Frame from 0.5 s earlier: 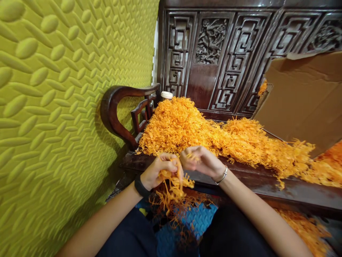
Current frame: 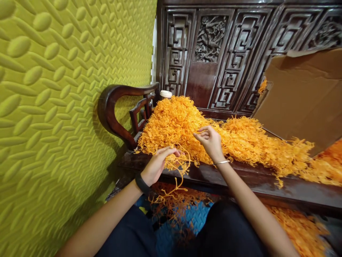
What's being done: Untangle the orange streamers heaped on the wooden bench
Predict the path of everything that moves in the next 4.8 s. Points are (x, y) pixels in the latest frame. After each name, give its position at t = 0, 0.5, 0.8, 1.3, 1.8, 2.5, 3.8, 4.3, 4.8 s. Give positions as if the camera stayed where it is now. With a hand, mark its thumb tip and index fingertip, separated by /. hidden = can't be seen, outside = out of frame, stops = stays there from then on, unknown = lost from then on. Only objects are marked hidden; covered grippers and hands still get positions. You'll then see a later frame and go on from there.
tangled bunch of orange streamers: (176, 168) (176, 167) (181, 167) (182, 170) (180, 170) (179, 192) (174, 174) (174, 176) (182, 180)
left hand: (176, 150)/(179, 157) (174, 148)/(180, 151) (180, 156)/(181, 145) (183, 158)/(182, 155) (184, 163)/(182, 167) (185, 174)/(179, 184) (175, 150)/(183, 156) (183, 166)/(181, 167) (182, 161)/(183, 168)
right hand: (192, 133)/(199, 133) (190, 140)/(188, 135) (189, 141)/(188, 146) (185, 152)/(187, 156) (186, 149)/(190, 157) (195, 139)/(201, 151) (172, 169)/(171, 164) (179, 158)/(181, 159) (180, 167)/(185, 173)

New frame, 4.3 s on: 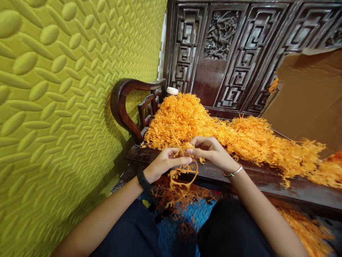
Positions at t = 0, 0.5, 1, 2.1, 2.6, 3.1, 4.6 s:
tangled bunch of orange streamers: (183, 168) (190, 172) (188, 166) (180, 178) (197, 154) (196, 154) (181, 150)
left hand: (192, 159)/(189, 161) (191, 155)/(190, 162) (189, 150)/(190, 149) (168, 137)/(163, 153) (181, 140)/(185, 141) (177, 138)/(181, 138) (172, 133)/(178, 128)
right hand: (188, 152)/(189, 153) (189, 160)/(193, 166) (190, 149)/(198, 158) (213, 128)/(216, 139) (199, 133)/(200, 126) (202, 144)/(204, 149) (190, 154)/(186, 153)

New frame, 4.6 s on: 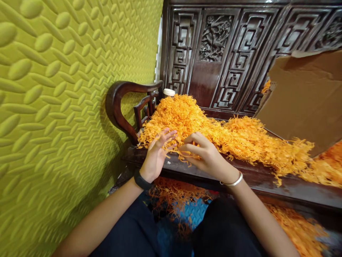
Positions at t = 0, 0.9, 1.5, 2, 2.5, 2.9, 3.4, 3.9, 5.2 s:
tangled bunch of orange streamers: (174, 150) (168, 186) (171, 181) (172, 179) (167, 176) (166, 173) stops
left hand: (164, 133)/(171, 129) (185, 149)/(191, 163) (194, 169)/(185, 176) (191, 157)/(192, 162) (185, 151)/(188, 154) (180, 146)/(182, 151) (180, 148)/(185, 150) (181, 148)/(184, 153) (176, 144)/(180, 138)
right hand: (182, 154)/(179, 153) (183, 149)/(176, 143) (182, 159)/(181, 157) (191, 136)/(190, 138) (189, 134)/(188, 125) (182, 146)/(182, 145) (201, 128)/(200, 127) (181, 152)/(177, 148) (179, 141)/(180, 143)

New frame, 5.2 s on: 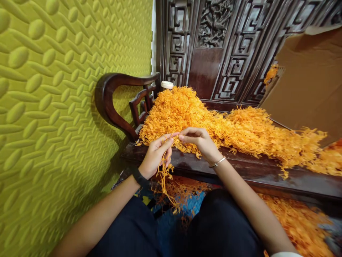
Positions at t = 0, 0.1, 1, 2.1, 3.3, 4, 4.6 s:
tangled bunch of orange streamers: (165, 171) (166, 172) (163, 166) (171, 165) (171, 161) (173, 154) (176, 159)
left hand: (175, 140)/(179, 134) (176, 138)/(178, 132) (168, 137)/(172, 139) (180, 144)/(174, 149) (175, 139)/(173, 145) (171, 138)/(170, 138) (180, 145)/(180, 147)
right hand: (179, 137)/(180, 139) (178, 134)/(180, 137) (198, 119)/(195, 116) (175, 136)/(179, 143) (192, 125)/(192, 117) (175, 147)/(176, 148) (179, 137)/(183, 141)

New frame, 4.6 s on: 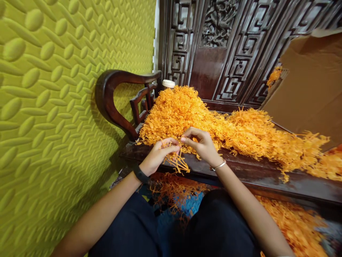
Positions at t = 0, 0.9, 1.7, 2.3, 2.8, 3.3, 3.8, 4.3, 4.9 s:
tangled bunch of orange streamers: (176, 160) (174, 147) (167, 151) (181, 152) (183, 152) (184, 156) (180, 173) (174, 176) (173, 173)
left hand: (181, 146)/(181, 148) (174, 134)/(172, 134) (162, 136)/(162, 137) (169, 134)/(180, 134) (169, 133)/(180, 131) (177, 144)/(183, 137) (182, 156)/(183, 155) (188, 160)/(186, 160) (187, 152)/(183, 167)
right hand: (180, 138)/(184, 142) (178, 123)/(180, 126) (192, 112)/(195, 111) (196, 123)/(194, 126) (182, 152)/(176, 145) (184, 147)/(178, 143) (191, 145)/(183, 146) (180, 159)/(179, 151) (191, 142)/(193, 149)

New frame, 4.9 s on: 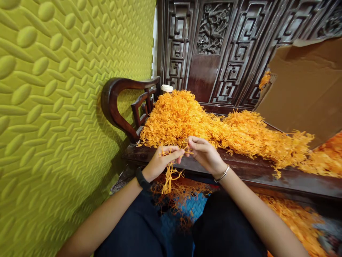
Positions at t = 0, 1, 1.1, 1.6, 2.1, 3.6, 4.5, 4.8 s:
tangled bunch of orange streamers: (172, 170) (173, 152) (172, 149) (191, 142) (186, 130) (232, 85) (252, 96) (223, 139)
left hand: (185, 151)/(181, 165) (172, 128)/(171, 133) (172, 125)/(171, 131) (193, 112)/(188, 125) (187, 108)/(186, 116) (194, 121)/(192, 109) (181, 127)/(178, 113) (168, 128)/(167, 123)
right hand: (188, 142)/(191, 148) (178, 115)/(175, 123) (181, 113)/(176, 121) (212, 104)/(202, 117) (213, 88)/(211, 94) (241, 89)/(234, 93) (258, 90)/(239, 97) (254, 108)/(235, 121)

